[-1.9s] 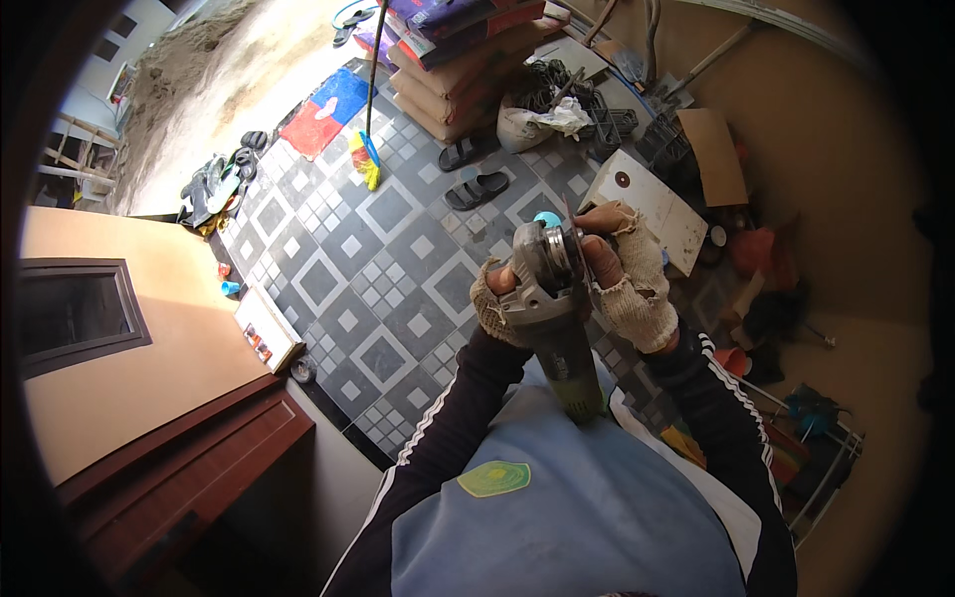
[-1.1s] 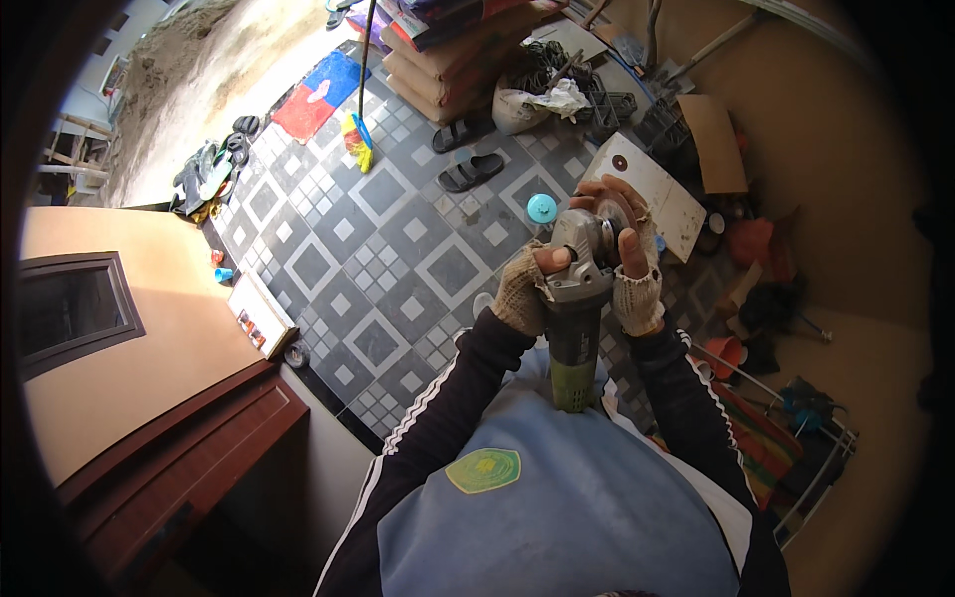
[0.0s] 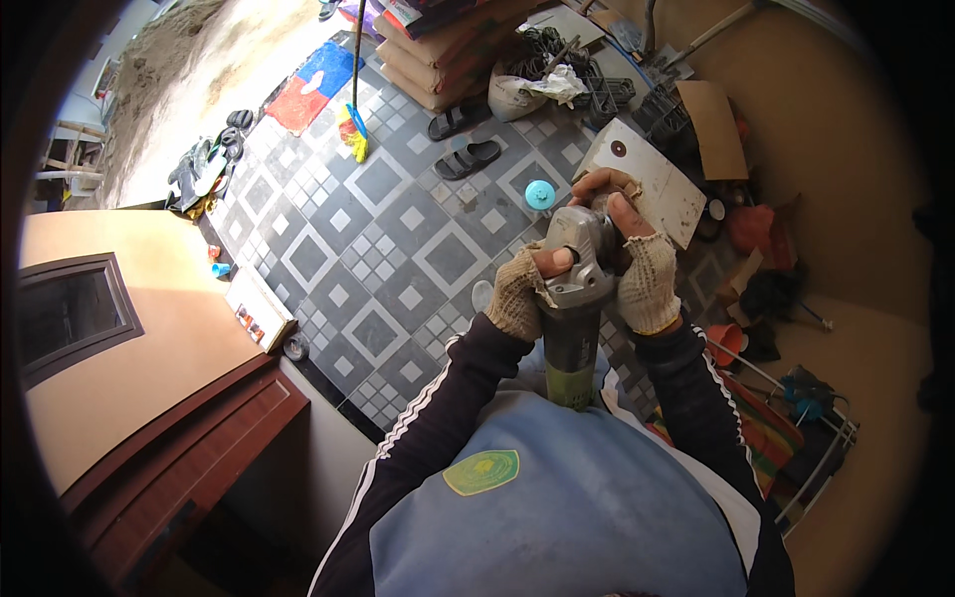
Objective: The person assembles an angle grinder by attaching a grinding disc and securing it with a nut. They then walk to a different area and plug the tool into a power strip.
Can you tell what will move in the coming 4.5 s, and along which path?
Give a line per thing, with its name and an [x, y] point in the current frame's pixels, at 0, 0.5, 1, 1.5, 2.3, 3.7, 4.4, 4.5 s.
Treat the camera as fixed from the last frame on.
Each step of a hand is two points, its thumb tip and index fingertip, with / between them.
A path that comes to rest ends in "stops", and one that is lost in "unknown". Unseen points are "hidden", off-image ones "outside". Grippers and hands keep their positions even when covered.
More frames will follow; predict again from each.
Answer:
green and grey angle grinder: [571, 301] [568, 298] [518, 275] [544, 279] [599, 273] [586, 269] [555, 287] [556, 290]
reddish-brown grinding disc: [606, 218] [599, 207] [516, 197] [520, 206] [572, 195] [581, 171] [567, 201] [565, 205]
left hand: [556, 251]/[586, 248] [538, 243]/[573, 238] [442, 219]/[520, 201] [519, 248]/[469, 168] [611, 254]/[545, 166] [564, 243]/[528, 203] [502, 243]/[539, 222] [500, 248]/[537, 228]
right hand: [620, 193]/[590, 187] [625, 199]/[595, 171] [519, 360]/[551, 285] [556, 341]/[576, 289] [600, 321]/[618, 269] [596, 342]/[584, 281] [559, 365]/[556, 301] [560, 369]/[557, 303]

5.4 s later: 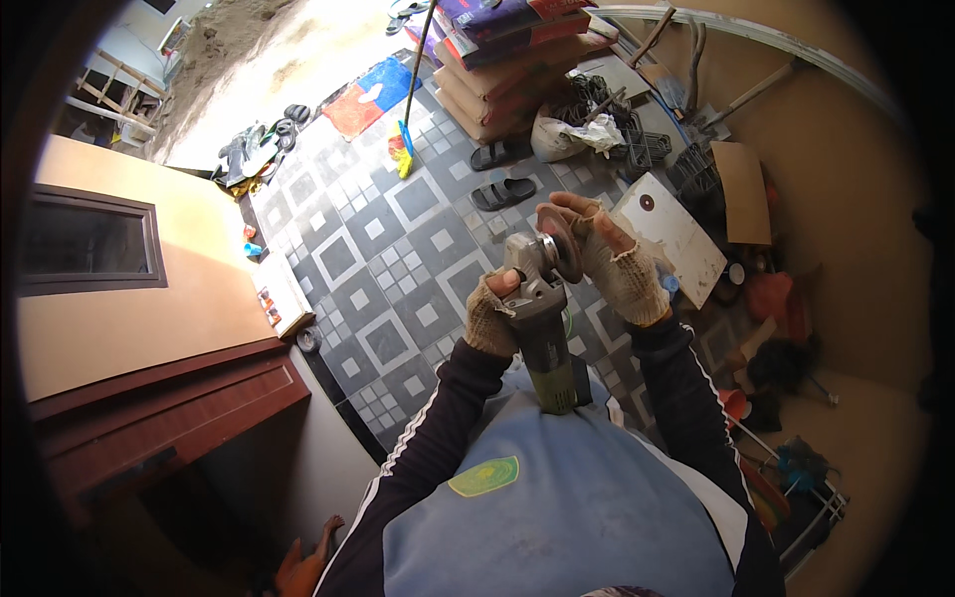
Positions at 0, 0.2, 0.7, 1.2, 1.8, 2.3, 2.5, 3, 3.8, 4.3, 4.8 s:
green and grey angle grinder: [542, 324] [541, 326] [545, 329] [542, 331] [545, 331] [545, 334] [524, 314] [470, 281] [132, 268] [200, 184] [130, 122]
reddish-brown grinding disc: [561, 243] [559, 245] [572, 244] [568, 253] [575, 255] [571, 250] [530, 231] [450, 203] [101, 208] [194, 134] [119, 98]
green power cord: hidden hidden hidden hidden hidden hidden [555, 313] [623, 313] [356, 228] [236, 176] [218, 122]
left hand: [503, 271]/[542, 262] [503, 272]/[539, 269] [516, 276]/[551, 269] [507, 278]/[547, 269] [514, 280]/[554, 277] [510, 278]/[551, 275] [463, 250]/[513, 247] [450, 290]/[481, 255] [113, 285]/[137, 232] [183, 186]/[212, 164] [117, 128]/[135, 109]
right hand: [605, 211]/[557, 196] [589, 255]/[564, 210] [549, 272]/[555, 203] [557, 270]/[551, 218] [572, 245]/[557, 220] [570, 261]/[573, 218] [550, 328]/[570, 254] [500, 368]/[508, 312] [474, 279]/[482, 285] [225, 176]/[235, 184] [355, 144]/[362, 142]

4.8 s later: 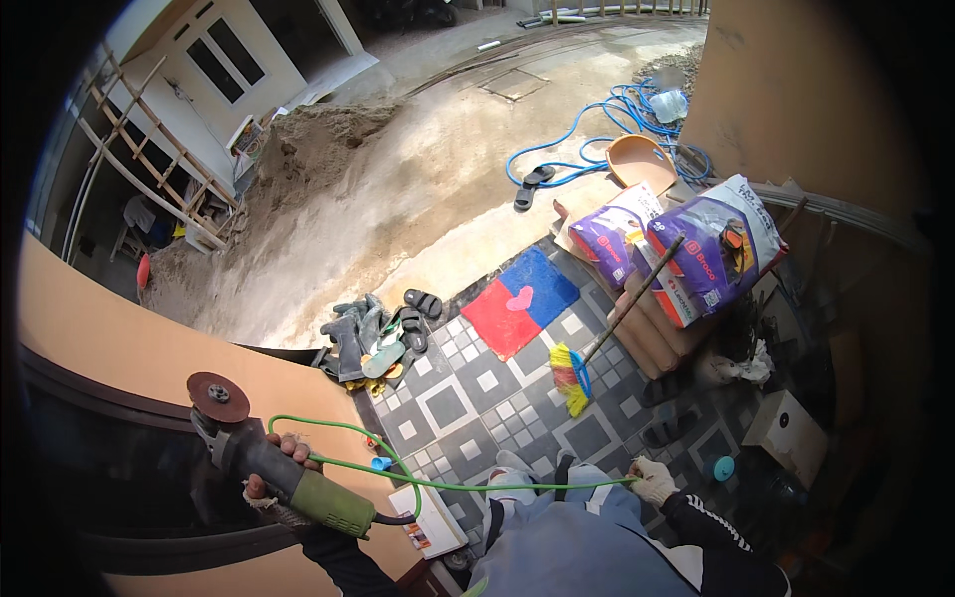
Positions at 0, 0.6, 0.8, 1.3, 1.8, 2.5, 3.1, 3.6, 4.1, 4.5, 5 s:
green and grey angle grinder: [279, 470] [249, 247] [289, 202] [332, 164] [375, 82] [430, 25] outside outside outside outside [577, 4]
reddish-brown grinding disc: [218, 396] [235, 199] [282, 163] [330, 136] [371, 67] [425, 16] outside outside outside outside [582, 1]
green power cord: [477, 487] [368, 272] [398, 195] [429, 94] [465, 44] [503, 18] [536, 10] [545, 13] [559, 4] [569, 7] [580, 12]
left hand: [253, 482]/[273, 433] [233, 259]/[253, 243] [278, 210]/[293, 208] [323, 173]/[334, 174] [372, 87]/[373, 91] [428, 28]/[428, 31] [521, 1]/[525, 5] outside/[553, 5] outside/[564, 0] outside/[575, 1] [581, 14]/[581, 19]
right hand: [628, 480]/[632, 474] [539, 283]/[551, 294] [509, 169]/[517, 178] [475, 44]/[482, 54] [511, 2]/[516, 7] [567, 5]/[569, 9] [543, 3]/[551, 6] [544, 4]/[551, 5] outside/[561, 0] outside/[570, 1] [576, 5]/[578, 10]

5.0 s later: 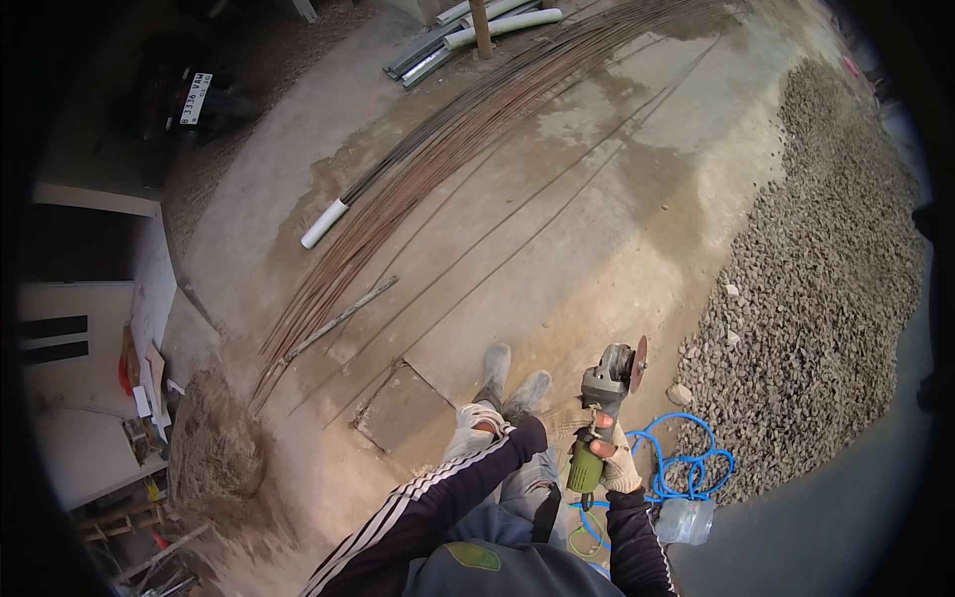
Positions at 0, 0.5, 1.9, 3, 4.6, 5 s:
green and grey angle grinder: [598, 418] [584, 345] [581, 308] hidden hidden hidden
reddish-brown grinding disc: [639, 363] [594, 311] [587, 281] hidden hidden hidden
green power cord: [585, 537] [569, 462] [576, 438] [527, 568] hidden hidden
left hand: [600, 429]/[593, 425] [454, 403]/[454, 399] [370, 443]/[372, 449] [491, 537]/[494, 535] unknown
right hand: [593, 444]/[594, 413] [575, 364]/[585, 361] [550, 489]/[559, 485] [337, 545]/[340, 545] outside outside

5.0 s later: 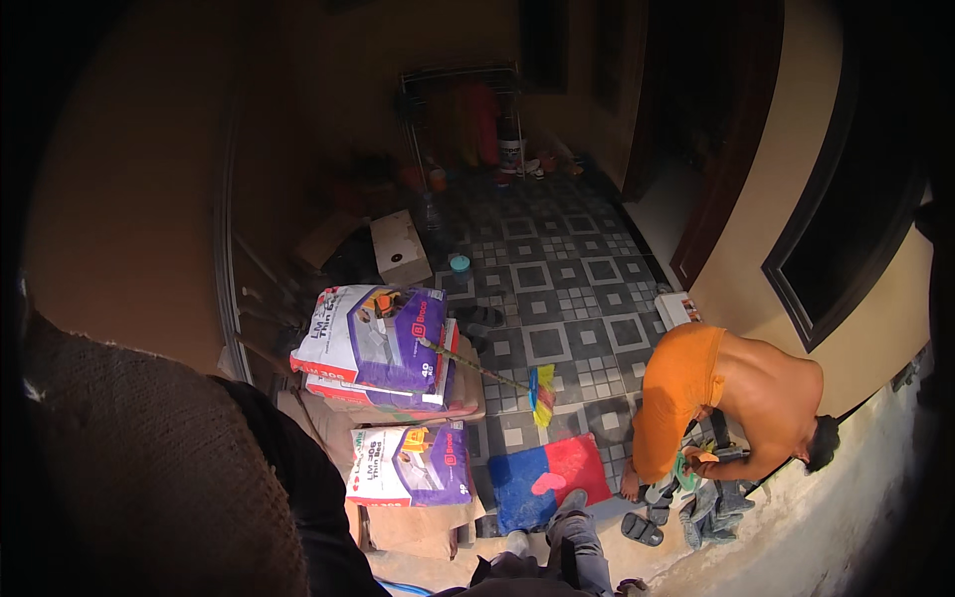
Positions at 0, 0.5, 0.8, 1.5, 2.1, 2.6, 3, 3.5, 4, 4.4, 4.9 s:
right hand: [625, 581]/[622, 579] [660, 351]/[646, 358] [666, 284]/[659, 284] [648, 275]/[645, 276] [654, 207]/[652, 213] [620, 176]/[619, 181] [626, 187]/[626, 189] [635, 195]/[636, 197] [662, 189]/[661, 190] [667, 188]/[667, 190] [698, 191]/[699, 194]

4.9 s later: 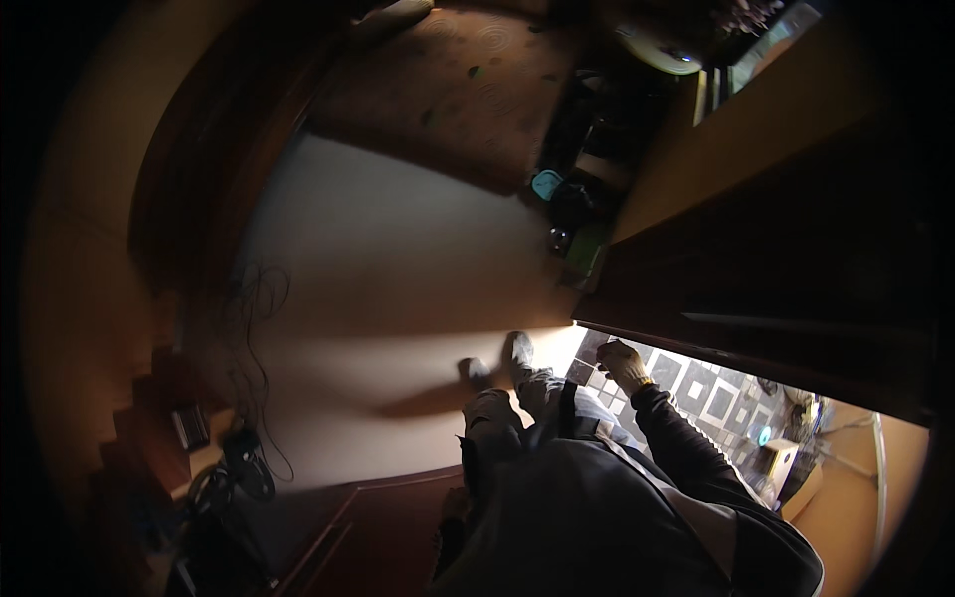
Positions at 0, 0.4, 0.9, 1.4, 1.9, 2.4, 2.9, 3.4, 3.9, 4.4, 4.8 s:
left hand: [469, 494]/[465, 495] [369, 386]/[374, 395] [402, 454]/[405, 455] [341, 484]/[347, 481] [297, 482]/[303, 481] [261, 474]/[266, 473] [226, 457]/[230, 458] [231, 434]/[235, 435] [235, 430]/[239, 432] [248, 440]/[254, 445] [249, 446]/[252, 447]
right hand: [602, 360]/[600, 356] [629, 404]/[624, 408] [551, 295]/[550, 302] [362, 318]/[366, 316] [249, 327]/[253, 328] [188, 358]/[190, 358] [209, 344]/[210, 345] [223, 324]/[225, 323] [232, 324]/[234, 322] [228, 311]/[230, 309] [234, 318]/[235, 316]

